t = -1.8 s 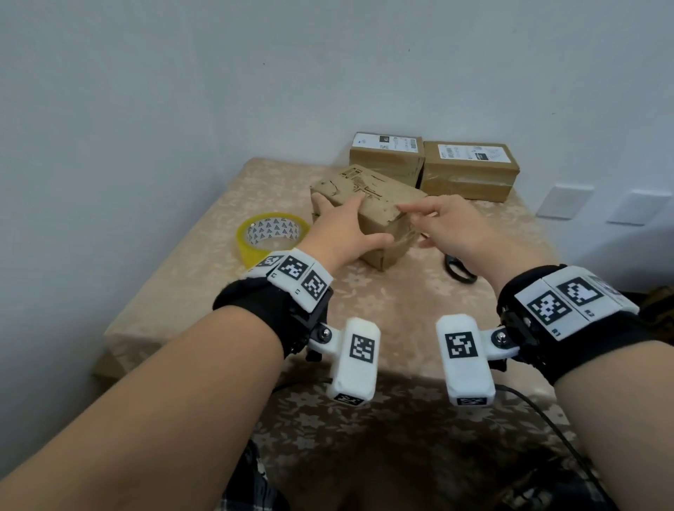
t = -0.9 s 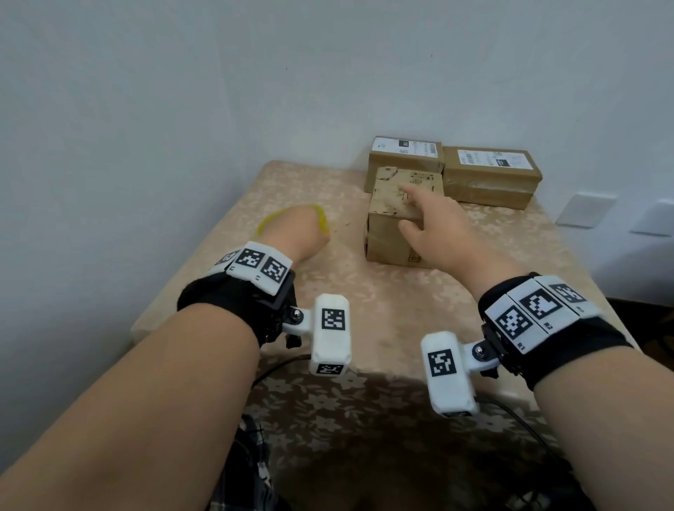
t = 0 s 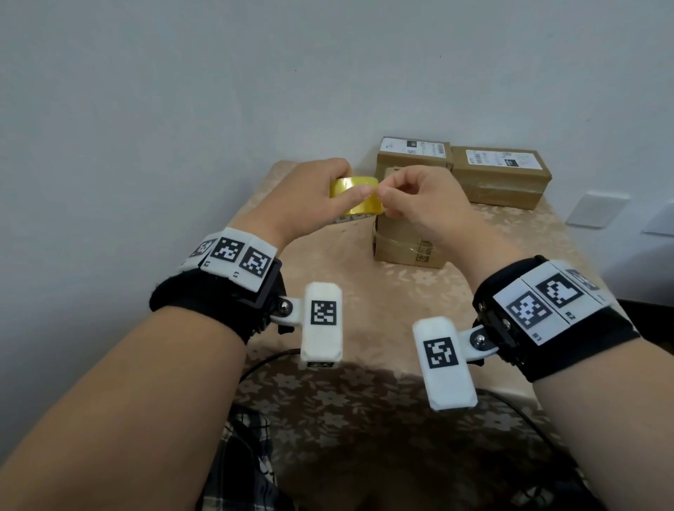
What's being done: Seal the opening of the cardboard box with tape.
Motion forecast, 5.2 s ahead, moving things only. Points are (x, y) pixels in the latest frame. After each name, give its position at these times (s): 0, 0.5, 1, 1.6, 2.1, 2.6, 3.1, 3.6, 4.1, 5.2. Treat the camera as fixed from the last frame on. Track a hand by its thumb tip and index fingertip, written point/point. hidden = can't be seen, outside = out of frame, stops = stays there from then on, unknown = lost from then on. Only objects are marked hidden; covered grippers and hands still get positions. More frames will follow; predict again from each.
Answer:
small printed cardboard box: (408, 227) (408, 227) (408, 227) (408, 227) (408, 227) (408, 227) (408, 227) (408, 227) (416, 201) (413, 220)
yellow tape roll: (353, 199) (350, 191) (349, 188) (350, 205) (354, 198) (338, 217) (352, 207) (354, 216) (352, 224) (346, 258)
left hand: (369, 187)/(345, 197) (356, 140)/(322, 176) (378, 164)/(331, 188) (385, 178)/(347, 187) (386, 162)/(347, 183) (374, 187)/(338, 193) (387, 179)/(351, 187) (386, 188)/(354, 196) (384, 194)/(355, 199) (379, 248)/(382, 228)
right hand: (377, 189)/(376, 195) (402, 164)/(395, 166) (401, 172)/(403, 184) (420, 186)/(420, 195) (426, 177)/(426, 193) (423, 193)/(426, 210) (438, 193)/(452, 208) (432, 198)/(439, 207) (362, 236)/(390, 181) (390, 230)/(401, 196)

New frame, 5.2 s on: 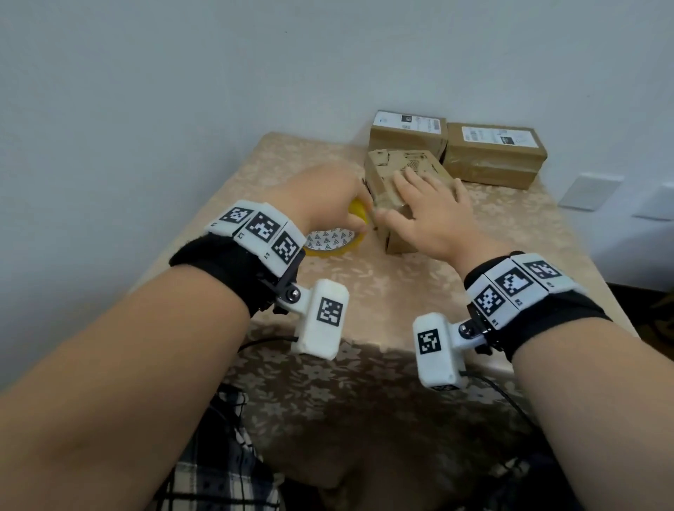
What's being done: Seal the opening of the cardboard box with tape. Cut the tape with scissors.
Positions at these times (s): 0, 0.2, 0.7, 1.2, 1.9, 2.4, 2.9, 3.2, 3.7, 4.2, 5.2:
yellow tape roll: (335, 232) (336, 231) (317, 220) (335, 225) (336, 222) (338, 222) (334, 221) (330, 220) (328, 218) (331, 223) (315, 221)
black-handled scissors: (486, 242) (486, 242) (486, 242) (486, 242) (479, 241) (474, 240) (493, 154) (411, 232) (422, 258) (394, 238) (415, 261)
left hand: (369, 223)/(373, 202) (371, 226)/(375, 204) (355, 211)/(357, 184) (368, 218)/(369, 191) (369, 208)/(371, 180) (367, 201)/(364, 183) (375, 192)/(361, 183) (367, 200)/(358, 184) (364, 198)/(357, 184) (357, 177)/(351, 183) (339, 179)/(337, 186)
right hand: (380, 204)/(394, 169) (388, 186)/(400, 167) (385, 190)/(406, 165) (383, 193)/(405, 165) (395, 176)/(401, 162) (471, 242)/(484, 255) (485, 180)/(498, 159) (383, 219)/(389, 254) (391, 237)/(399, 279) (361, 214)/(372, 252) (383, 266)/(412, 272)

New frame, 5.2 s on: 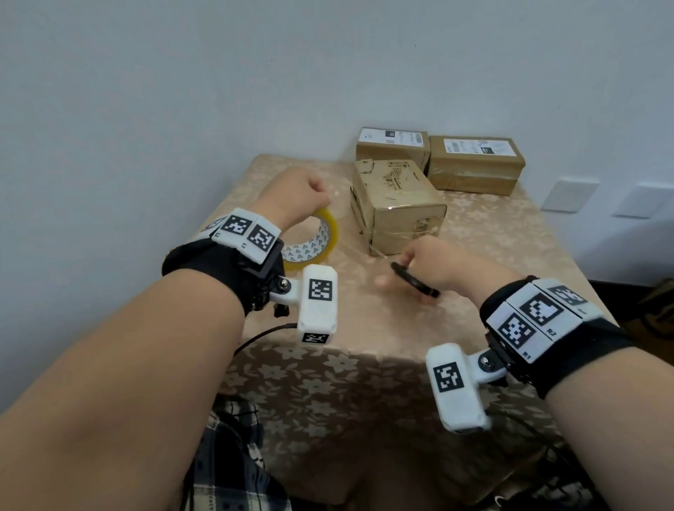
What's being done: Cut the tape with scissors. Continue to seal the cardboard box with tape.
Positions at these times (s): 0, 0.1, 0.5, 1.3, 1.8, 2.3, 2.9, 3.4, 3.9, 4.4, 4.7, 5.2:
small printed cardboard box: (398, 206) (398, 206) (389, 206) (390, 202) (422, 197) (412, 212) (412, 212) (412, 212) (412, 212) (415, 207) stops
yellow tape roll: (307, 238) (302, 238) (294, 228) (328, 237) (369, 247) (351, 226) (353, 193) (345, 227) (352, 231) (347, 229) (342, 216) (327, 229)
black-handled scissors: (402, 272) (392, 276) (382, 258) stops
left hand: (328, 197)/(327, 204) (324, 197)/(322, 203) (307, 179)/(311, 187) (347, 187)/(344, 197) (385, 199)/(386, 209) (364, 169)/(374, 185) (369, 176)/(355, 156) (378, 200)/(367, 185) (384, 202)/(374, 194) (374, 204)/(373, 193) (373, 201)/(363, 182) (357, 213)/(353, 195)
right hand: (375, 278)/(403, 282) (377, 296)/(405, 282) (395, 184)/(404, 207) (402, 179)/(399, 175) (424, 212)/(429, 222) (364, 184)/(374, 198) (383, 158)/(385, 175) (395, 161)/(398, 171) (408, 164)/(405, 143) (386, 218)/(371, 174) (382, 205)/(376, 171) (379, 215)/(373, 175)

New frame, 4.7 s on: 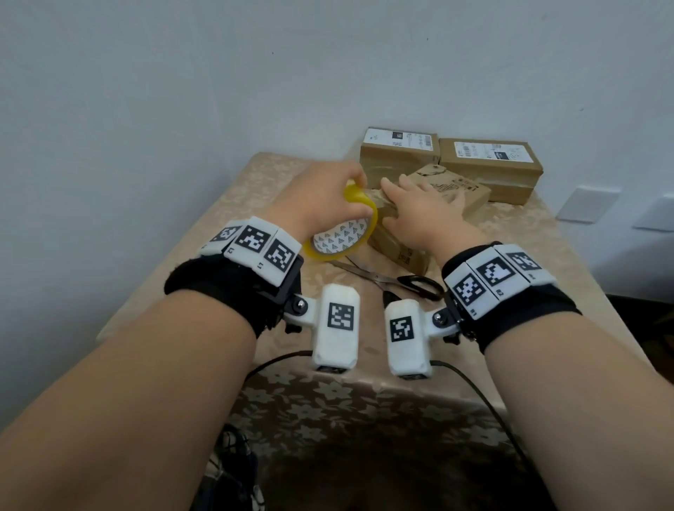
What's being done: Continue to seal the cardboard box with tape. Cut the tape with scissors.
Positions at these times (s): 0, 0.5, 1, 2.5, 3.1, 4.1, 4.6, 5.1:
small printed cardboard box: (428, 218) (423, 214) (444, 228) (447, 214) stops
yellow tape roll: (340, 224) (323, 238) (341, 227) (333, 227) (337, 228) stops
black-handled scissors: (385, 281) (385, 281) (385, 281) (385, 281) (395, 298) (410, 260) (412, 243) (413, 247)
left hand: (375, 209)/(365, 187) (357, 222)/(354, 200) (368, 208)/(363, 191) (351, 205)/(353, 181) (357, 206)/(357, 188) (361, 186)/(345, 190) (374, 184)/(362, 197) (365, 197)/(349, 196)
right hand: (386, 212)/(380, 174) (381, 224)/(376, 179) (394, 220)/(398, 177) (410, 161)/(394, 182) (410, 303)/(407, 285) (378, 235)/(391, 273) (380, 225)/(391, 255) (386, 236)/(395, 258)

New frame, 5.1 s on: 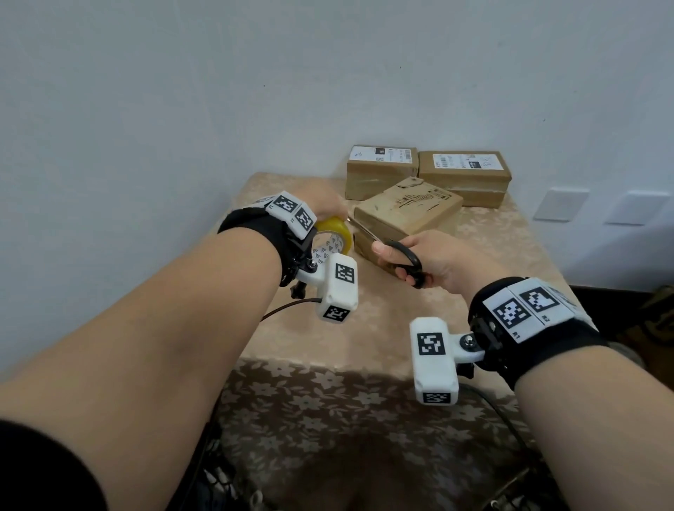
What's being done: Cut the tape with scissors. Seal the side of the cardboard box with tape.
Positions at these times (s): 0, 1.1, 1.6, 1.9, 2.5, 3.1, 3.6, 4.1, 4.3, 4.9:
small printed cardboard box: (406, 218) (406, 218) (406, 218) (406, 218) (406, 218) (406, 218) (406, 218) (372, 223) (370, 220) (382, 220)
yellow tape roll: (327, 241) (317, 251) (314, 250) (313, 256) (310, 241) (308, 249) (313, 251) (257, 243) stops
black-handled scissors: (390, 252) (395, 269) (373, 277) stops
left hand: (348, 211)/(336, 210) (338, 215)/(338, 221) (338, 217)/(338, 222) (330, 219)/(333, 223) (318, 230)/(319, 222) (318, 223)/(320, 227) (326, 232)/(325, 227) (288, 251)/(277, 231) (335, 220)/(333, 198) (378, 220)/(382, 200)
right hand: (367, 244)/(377, 262) (371, 284)/(399, 286) (372, 247)/(379, 253) (333, 233)/(337, 235) (335, 219)/(335, 229) (330, 231)/(332, 223) (327, 229)/(335, 235) (372, 233)/(380, 198) (384, 235)/(381, 199) (396, 232)/(389, 204)

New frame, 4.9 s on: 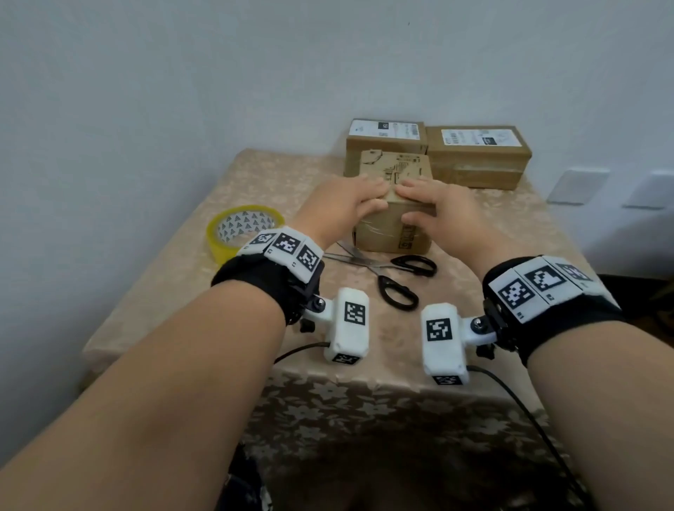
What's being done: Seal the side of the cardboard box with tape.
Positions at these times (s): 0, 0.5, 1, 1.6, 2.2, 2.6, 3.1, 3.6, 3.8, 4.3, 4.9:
small printed cardboard box: (393, 202) (391, 202) (390, 196) (390, 198) (390, 202) (388, 202) (383, 198) (369, 213) stops
yellow tape roll: (245, 232) (245, 232) (245, 232) (245, 232) (245, 232) (245, 232) (277, 191) (299, 188) (305, 189) (303, 190) (311, 196)
left hand: (384, 202)/(388, 179) (378, 205)/(385, 176) (374, 179)/(388, 176) (366, 185)/(362, 184) (362, 180)/(360, 183) (350, 183)/(339, 162) (288, 189)/(282, 195) (305, 156)/(283, 185) (309, 157)/(286, 187) (312, 150)/(296, 176) (305, 122)/(292, 157)
right hand: (404, 216)/(397, 184) (410, 209)/(400, 186) (381, 214)/(403, 179) (429, 203)/(413, 181) (387, 191)/(373, 175) (387, 193)/(369, 179) (371, 168)/(367, 147) (321, 156)/(325, 176) (317, 172)/(326, 178) (324, 169)/(331, 173) (359, 165)/(358, 174)

